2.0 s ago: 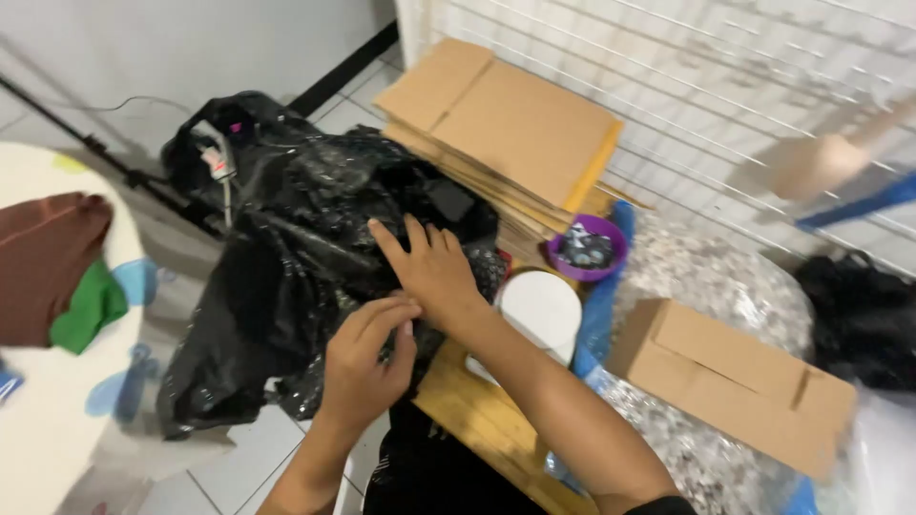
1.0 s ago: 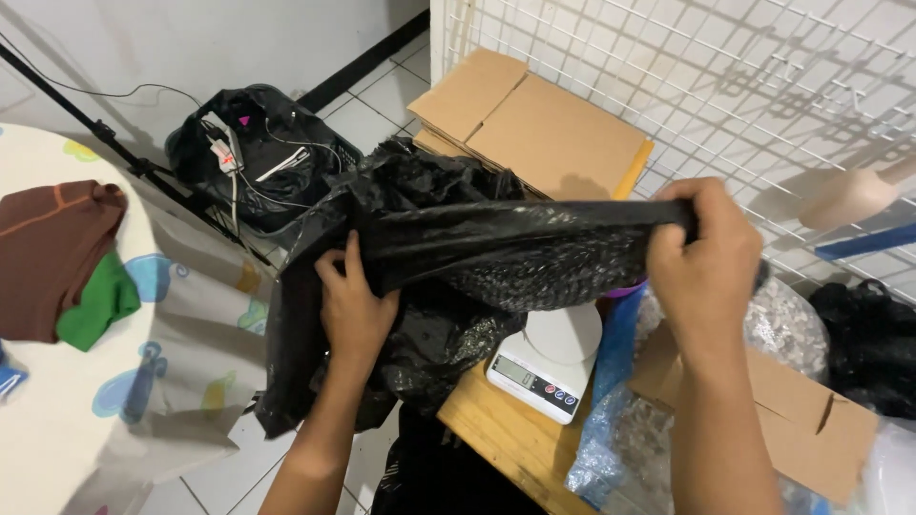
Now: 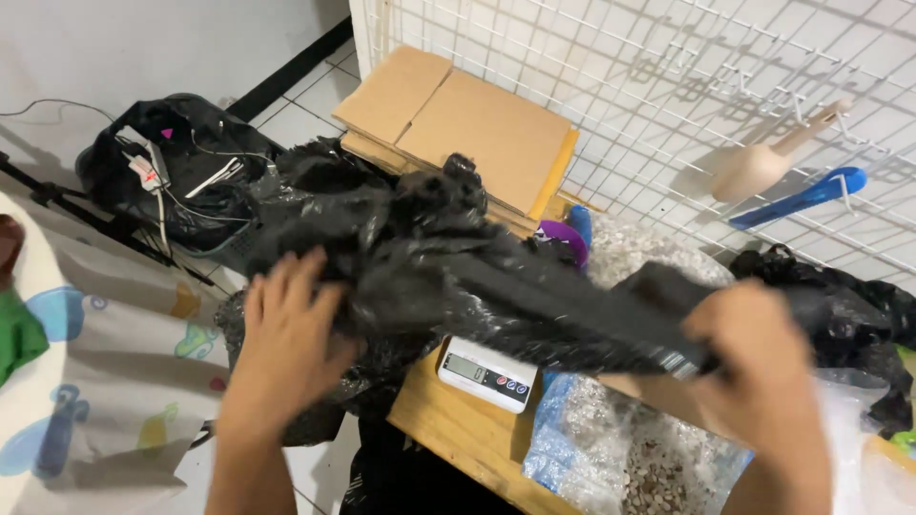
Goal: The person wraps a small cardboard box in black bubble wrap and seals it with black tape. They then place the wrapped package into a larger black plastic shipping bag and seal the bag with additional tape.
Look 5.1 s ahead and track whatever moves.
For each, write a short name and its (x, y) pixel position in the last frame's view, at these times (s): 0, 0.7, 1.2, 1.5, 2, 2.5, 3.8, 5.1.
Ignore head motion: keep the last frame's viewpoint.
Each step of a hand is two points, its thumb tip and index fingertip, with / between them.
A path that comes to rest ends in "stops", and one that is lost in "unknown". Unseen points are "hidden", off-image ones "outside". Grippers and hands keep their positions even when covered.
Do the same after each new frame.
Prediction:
small black bubble wrap sheet: (587, 315) (514, 222) (452, 144) (584, 152) (643, 246) (672, 270) (778, 289) (714, 448)
large crumpled black plastic wrap: (351, 279) (357, 320) (349, 305) (346, 295) (392, 287) (377, 302) (383, 271) (383, 271)
left hand: (344, 345)/(340, 288) (366, 352)/(354, 361) (343, 281)/(338, 248) (373, 292)/(367, 268) (378, 289)/(367, 262) (452, 299)/(441, 252) (760, 196)/(752, 166) (638, 365)/(589, 355)
right hand: (691, 372)/(683, 339) (407, 362)/(405, 287) (534, 221)/(531, 203) (666, 234)/(672, 224) (717, 276)/(724, 255) (737, 307)/(737, 256) (802, 468)/(831, 464) (808, 449)/(839, 415)

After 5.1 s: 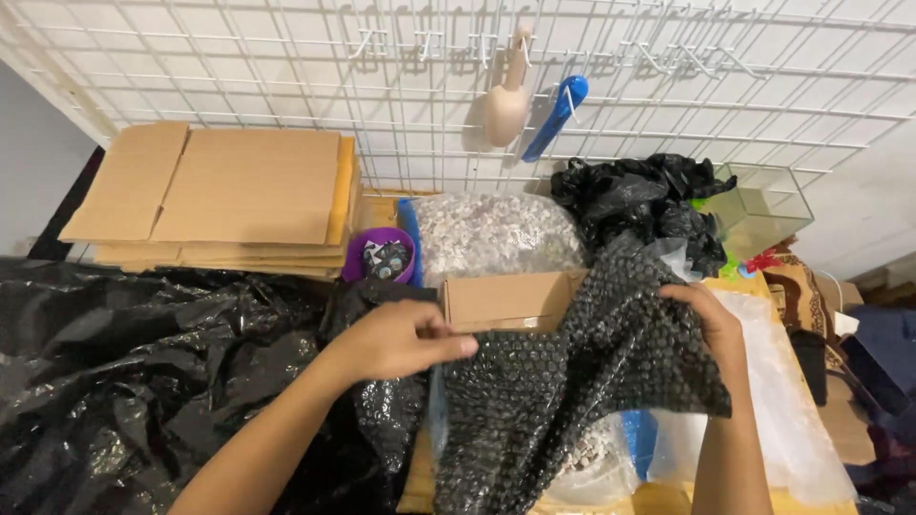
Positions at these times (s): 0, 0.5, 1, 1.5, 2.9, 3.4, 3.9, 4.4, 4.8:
small black bubble wrap sheet: (572, 375) (553, 360) (529, 310) (541, 309) (514, 345) (502, 343) (495, 293) (507, 335) (499, 311)
small cardboard box: (508, 303) (508, 303) hidden hidden hidden (668, 308) (765, 313) (566, 285) (563, 286)
left hand: (470, 342)/(439, 349) (439, 327)/(405, 344) (354, 225)/(340, 247) (467, 248)/(468, 242) (536, 273)/(545, 267) (538, 260)/(531, 258) (592, 351)/(586, 281) (484, 296)/(461, 253) (424, 244)/(404, 225)
right hand: (651, 330)/(657, 290) (727, 273)/(690, 298) (664, 260)/(668, 275) (658, 277)/(671, 247) (563, 311)/(549, 272) (665, 380)/(674, 262) (749, 371)/(844, 243) (549, 304)/(604, 246) (554, 310)/(597, 241)

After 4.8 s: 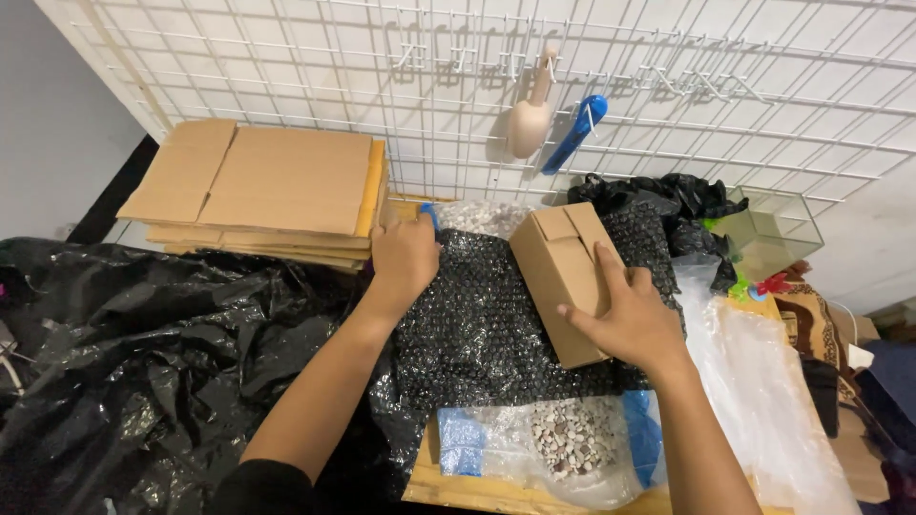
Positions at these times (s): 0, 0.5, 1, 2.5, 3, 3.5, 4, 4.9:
small black bubble wrap sheet: (508, 315) (516, 315) (490, 344) (575, 302) (577, 308) (573, 298) (572, 302) (579, 317)
small cardboard box: (570, 282) (580, 266) (522, 254) (543, 226) (550, 228) (556, 228) (550, 218) (508, 202)
left hand: (440, 246)/(422, 227) (425, 230)/(415, 226) (430, 204)/(432, 195) (564, 251)/(555, 212) (568, 258)/(555, 205) (524, 191)/(481, 189) (520, 188)/(505, 195) (583, 289)/(580, 252)
right hand: (560, 310)/(604, 249) (551, 289)/(610, 241) (488, 280)/(539, 231) (586, 363)/(600, 328) (565, 381)/(562, 369) (546, 374)/(555, 365) (546, 390)/(556, 365) (585, 388)/(583, 388)

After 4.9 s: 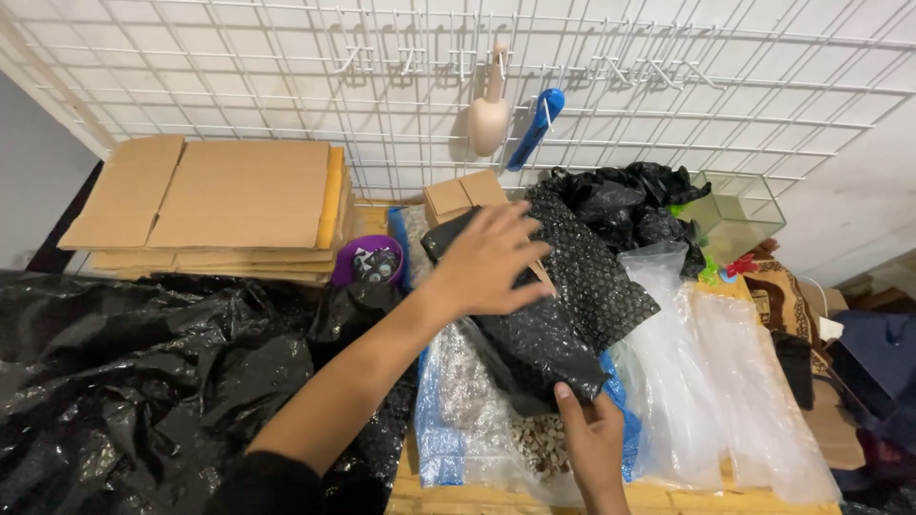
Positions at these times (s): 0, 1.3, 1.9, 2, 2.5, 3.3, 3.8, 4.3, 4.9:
small black bubble wrap sheet: (551, 315) (528, 315) (534, 313) (532, 307) (530, 310) (513, 309) stops
small cardboard box: (472, 203) (484, 235) (426, 212) (418, 210) (425, 215) (418, 253) (406, 217) (422, 207) (442, 194)
left hand: (551, 288)/(547, 249) (467, 253)/(466, 239) (505, 229)/(501, 227) (499, 220)/(491, 220) (509, 226)/(508, 215) (492, 217)/(499, 201) (485, 216)/(493, 215) (486, 205)/(474, 215) (479, 220)/(468, 223)
right hand: (563, 386)/(561, 385) (548, 227)/(576, 202) (575, 246)/(582, 240) (586, 252)/(593, 246) (562, 257)/(567, 267) (522, 259)/(520, 238) (525, 266)/(510, 250) (529, 266)/(506, 256) (524, 268)/(518, 254)

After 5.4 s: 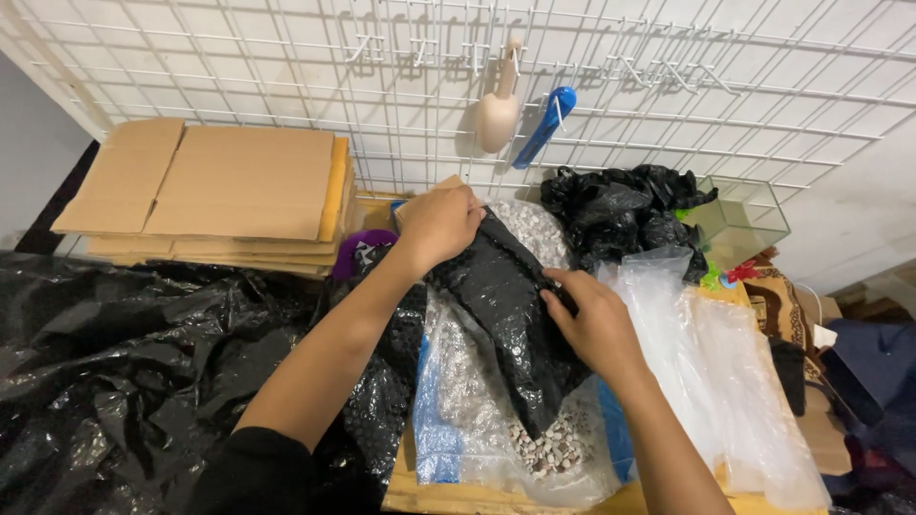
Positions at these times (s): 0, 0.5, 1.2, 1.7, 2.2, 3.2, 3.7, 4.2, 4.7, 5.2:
small black bubble wrap sheet: (512, 312) (510, 308) (516, 335) (512, 338) (507, 328) (501, 324) stops
large crumpled black plastic wrap: (165, 372) (165, 372) (165, 372) (165, 372) (145, 403) (128, 423) (98, 430) stops
small cardboard box: (441, 190) (443, 190) (439, 191) (438, 213) stops
left hand: (480, 213)/(470, 215) (477, 217)/(468, 221) (475, 215)/(467, 217) (425, 288)/(435, 243) (400, 340)/(390, 336) (292, 352)/(296, 343) (263, 358)/(254, 363) (283, 355)/(275, 358) (282, 356)/(286, 354) (283, 361)/(285, 359)
right hand: (545, 298)/(542, 274) (554, 309)/(541, 289) (492, 263)/(495, 228) (479, 263)/(483, 222) stops

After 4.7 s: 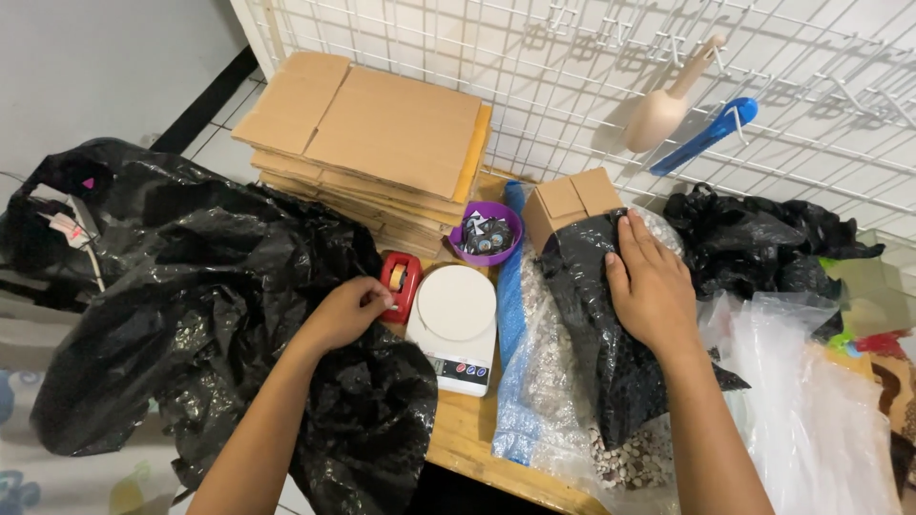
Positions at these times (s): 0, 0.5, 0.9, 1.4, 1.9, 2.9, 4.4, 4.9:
small black bubble wrap sheet: (604, 322) (607, 322) (606, 325) (604, 321) (600, 321) (604, 327) (624, 333) (627, 336)
small cardboard box: (572, 203) (574, 203) (573, 201) (571, 201) (569, 202) (572, 200) (594, 183) (588, 183)
small strip of clear tape: (391, 305) (390, 308) (386, 311) (383, 315) (385, 315) (534, 290) (643, 239) (635, 241)
left hand: (390, 301)/(390, 299) (392, 305)/(390, 304) (386, 299)/(389, 308) (379, 315)/(388, 321) (388, 325)/(381, 340) (547, 310)/(533, 305) (636, 219)/(613, 222) (626, 219)/(610, 224)
right hand: (610, 256)/(623, 220) (611, 258)/(621, 220) (611, 259)/(622, 221) (611, 255)/(624, 221) (613, 253)/(624, 216) (609, 261)/(620, 236) (657, 255)/(652, 252) (645, 270)/(642, 262)

